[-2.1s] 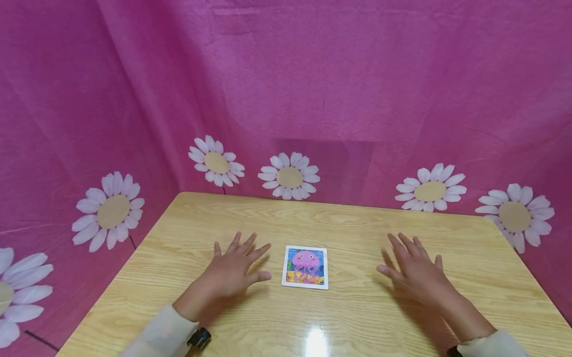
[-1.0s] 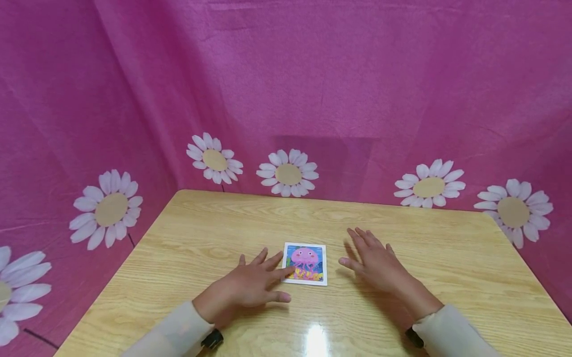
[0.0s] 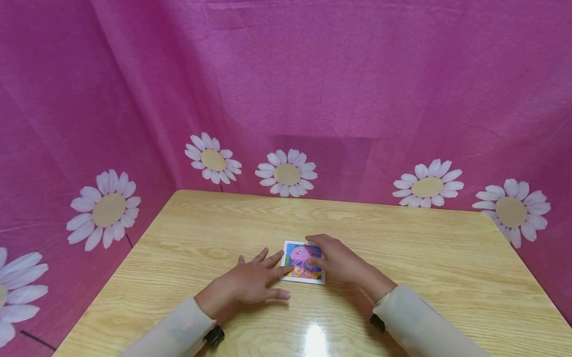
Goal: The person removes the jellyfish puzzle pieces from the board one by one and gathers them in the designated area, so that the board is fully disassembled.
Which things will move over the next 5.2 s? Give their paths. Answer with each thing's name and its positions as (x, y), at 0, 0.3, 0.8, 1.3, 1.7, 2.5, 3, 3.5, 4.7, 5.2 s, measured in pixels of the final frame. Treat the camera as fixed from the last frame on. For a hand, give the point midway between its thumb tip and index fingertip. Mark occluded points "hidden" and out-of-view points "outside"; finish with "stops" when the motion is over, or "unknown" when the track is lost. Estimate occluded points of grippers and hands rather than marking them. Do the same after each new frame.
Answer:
right hand: (309, 246) (302, 245) (298, 246) (297, 248) (298, 248) (297, 248) (298, 247) stops

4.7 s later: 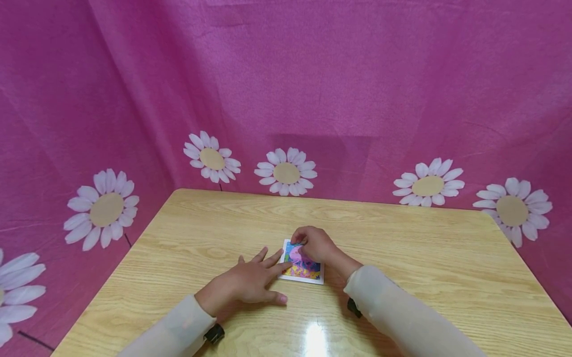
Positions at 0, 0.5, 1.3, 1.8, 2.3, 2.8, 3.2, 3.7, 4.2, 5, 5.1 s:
blue and pink corner puzzle piece: (291, 247) (292, 247) (292, 246) (294, 244) (303, 244) (316, 243) (327, 244) (334, 246) stops
right hand: (300, 244) (301, 244) (298, 241) (301, 238) (309, 237) (322, 238) (332, 238) (338, 240) stops

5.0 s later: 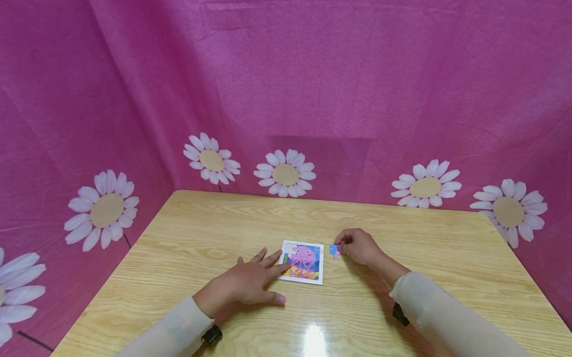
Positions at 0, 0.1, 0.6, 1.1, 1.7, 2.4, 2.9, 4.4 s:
right hand: (339, 244) (339, 244) (337, 243) (325, 240) (308, 248) (307, 250) (307, 249) (308, 243)

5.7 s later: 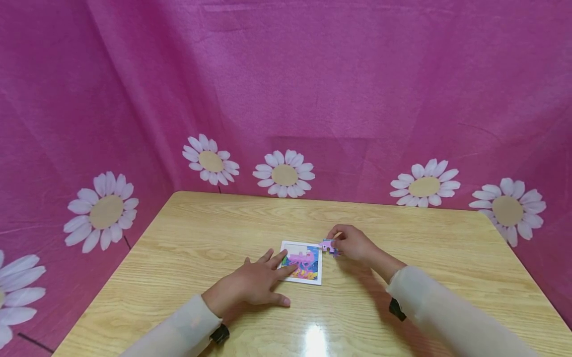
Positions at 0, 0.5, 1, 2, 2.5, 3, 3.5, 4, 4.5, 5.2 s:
pink puzzle piece with jellyfish eyes: (328, 245) (344, 247) (353, 249) stops
right hand: (332, 240) (348, 241) (357, 243) (357, 246) (356, 245) (354, 241) (337, 238) (321, 243) (313, 252) (313, 254)

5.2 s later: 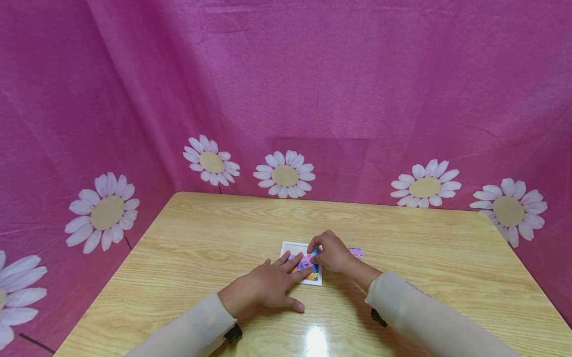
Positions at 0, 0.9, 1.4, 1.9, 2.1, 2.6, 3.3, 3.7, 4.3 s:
mostly blue corner puzzle piece: (314, 252) (313, 250) (314, 249) (318, 247) (321, 247) (335, 245) (358, 245) (368, 247) (375, 250)
right hand: (314, 255) (314, 248) (314, 246) (318, 243) (322, 243) (335, 241) (356, 241) (366, 242) (372, 247)

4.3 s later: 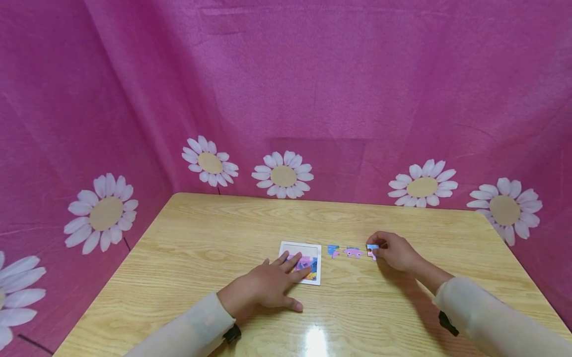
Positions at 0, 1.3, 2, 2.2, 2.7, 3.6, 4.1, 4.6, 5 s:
right hand: (370, 246) (370, 247) (370, 246) (370, 246) (366, 240) (332, 240) (316, 244) (300, 251) (295, 257)

